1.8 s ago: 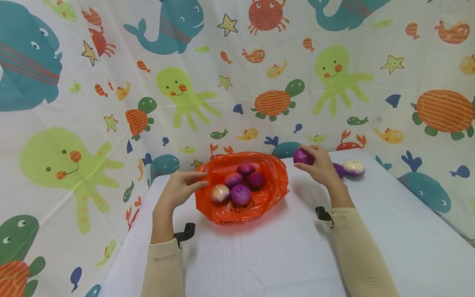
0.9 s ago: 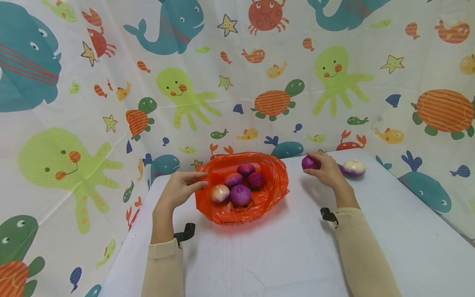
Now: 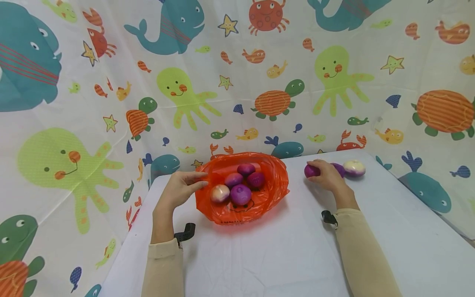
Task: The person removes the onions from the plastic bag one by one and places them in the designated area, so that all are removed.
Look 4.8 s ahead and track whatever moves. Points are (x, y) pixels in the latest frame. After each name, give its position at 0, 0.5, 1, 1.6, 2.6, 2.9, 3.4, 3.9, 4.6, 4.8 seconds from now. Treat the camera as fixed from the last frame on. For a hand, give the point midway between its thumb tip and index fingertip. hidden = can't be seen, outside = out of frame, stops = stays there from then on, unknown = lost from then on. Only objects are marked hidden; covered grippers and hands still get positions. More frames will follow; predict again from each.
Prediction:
right hand: (305, 170) (305, 173) (304, 175) (305, 174) (304, 174) (303, 168) (301, 152) (285, 153) (267, 157) (261, 160)

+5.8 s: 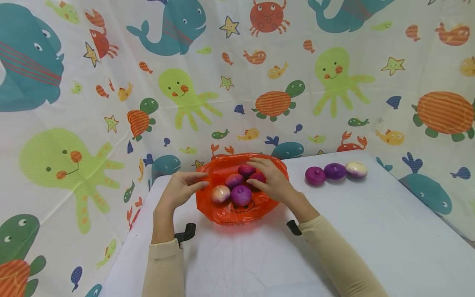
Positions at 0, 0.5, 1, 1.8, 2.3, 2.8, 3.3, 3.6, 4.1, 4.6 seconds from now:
light purple onion: (241, 196) (241, 196) (241, 196) (239, 196) (241, 202) (242, 203) (242, 198) (244, 196) (246, 187) (252, 177)
right hand: (242, 174) (236, 179) (234, 187) (231, 197) (233, 204) (233, 204) (234, 200) (235, 198) (236, 188) (242, 178)

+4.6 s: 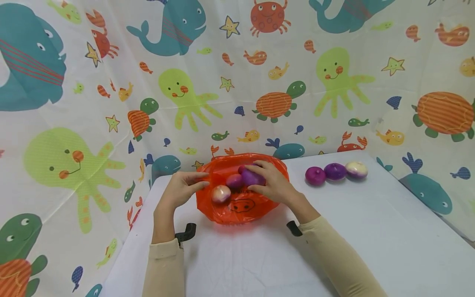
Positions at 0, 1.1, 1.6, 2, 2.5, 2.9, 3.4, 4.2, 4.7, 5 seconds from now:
light purple onion: (252, 177) (274, 161) (283, 158) (290, 156) (296, 156) (298, 158) (301, 160) (299, 165) (297, 168) (297, 171)
right hand: (243, 179) (264, 162) (274, 158) (280, 156) (287, 155) (290, 156) (293, 158) (291, 164) (290, 167) (289, 171)

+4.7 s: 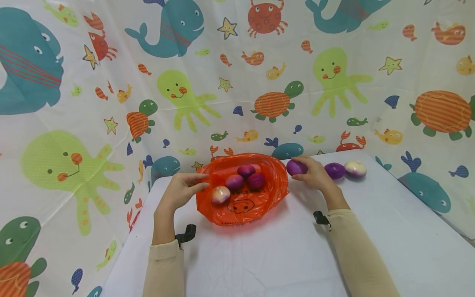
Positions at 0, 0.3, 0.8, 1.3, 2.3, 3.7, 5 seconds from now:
light purple onion: (296, 168) (296, 171) (295, 176) stops
right hand: (289, 167) (288, 171) (288, 177) (289, 178) (289, 179) (288, 162) (266, 159)

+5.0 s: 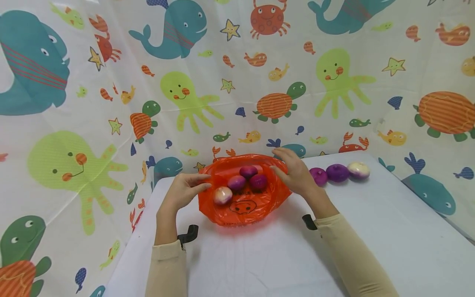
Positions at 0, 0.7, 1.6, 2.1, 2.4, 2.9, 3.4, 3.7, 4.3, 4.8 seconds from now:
right hand: (268, 160) (260, 166) (249, 176) (248, 180) (248, 181) (247, 180) (247, 182) (249, 185) (244, 192) (244, 192)

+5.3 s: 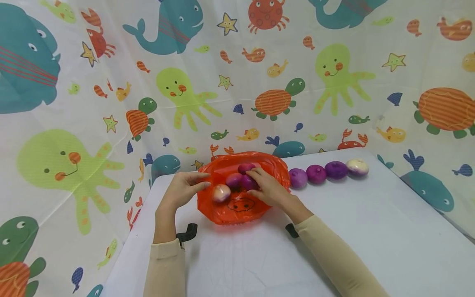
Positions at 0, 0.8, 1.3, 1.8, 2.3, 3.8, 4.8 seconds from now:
dark purple onion: (250, 182) (255, 175) (261, 170) (267, 168) (275, 162) (325, 155) (346, 163)
right hand: (242, 183) (247, 176) (255, 171) (261, 170) (268, 164) (316, 154) (337, 161)

